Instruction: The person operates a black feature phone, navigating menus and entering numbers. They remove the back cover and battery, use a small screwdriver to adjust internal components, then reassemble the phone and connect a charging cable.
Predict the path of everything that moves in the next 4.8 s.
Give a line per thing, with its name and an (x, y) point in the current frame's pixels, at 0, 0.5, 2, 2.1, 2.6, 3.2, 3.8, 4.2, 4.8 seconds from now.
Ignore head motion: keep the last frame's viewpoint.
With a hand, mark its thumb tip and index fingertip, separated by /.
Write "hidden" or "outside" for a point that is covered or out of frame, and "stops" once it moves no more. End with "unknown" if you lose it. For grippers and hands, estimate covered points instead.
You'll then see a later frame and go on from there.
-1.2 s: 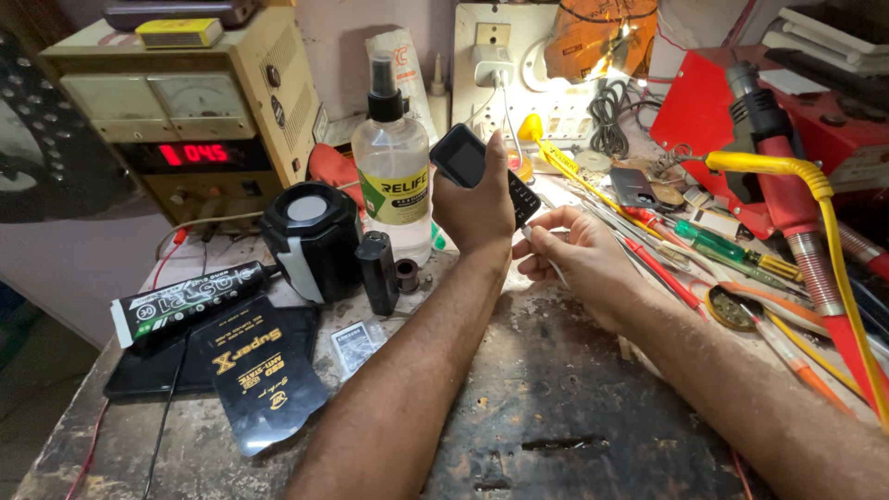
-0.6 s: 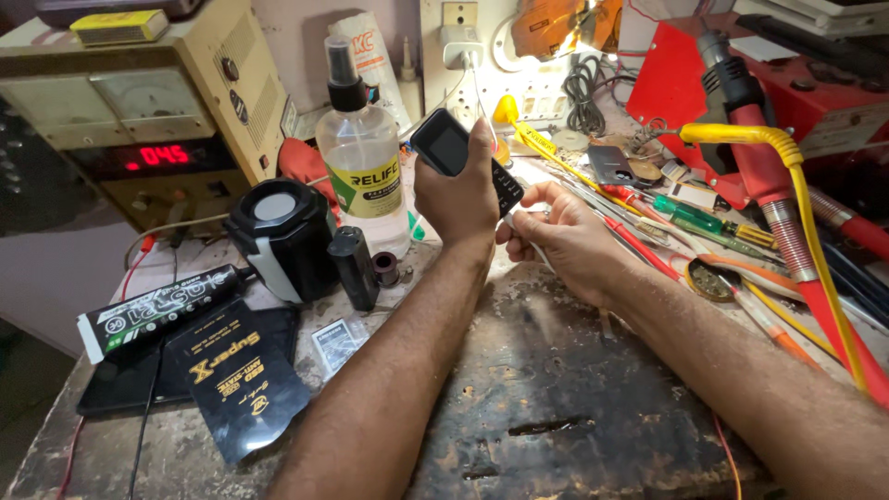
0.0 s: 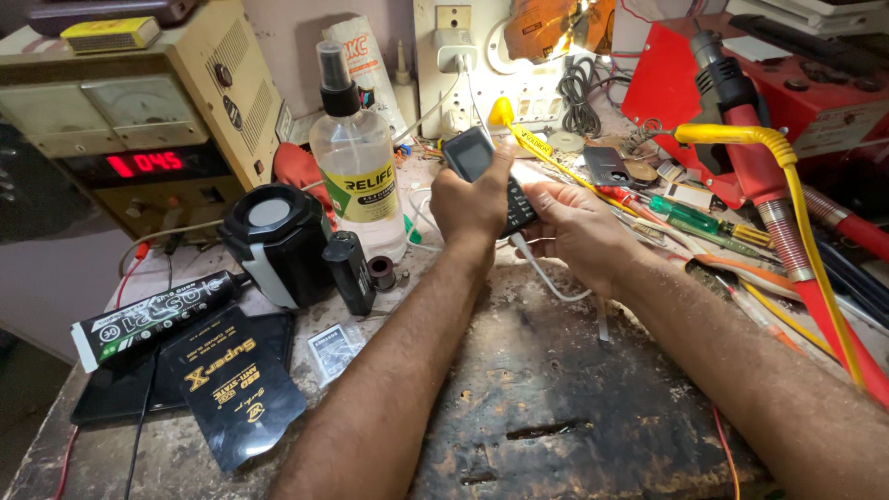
black feature phone: (490, 182) (513, 185) (517, 189) (517, 190) (530, 177) (558, 157) stops
left hand: (510, 144)/(498, 171) (478, 131)/(510, 160) (490, 128)/(504, 183) (491, 128)/(504, 183) (518, 124)/(506, 125) (558, 237)/(530, 105) (557, 230)/(534, 108) stops
right hand: (533, 188)/(515, 206) (537, 192)/(515, 169) (536, 183)/(513, 178) (535, 183)/(513, 178) (552, 171)/(533, 165) (585, 147)/(568, 146) (571, 159)/(560, 152) (574, 159)/(560, 152) (576, 156)/(557, 145)

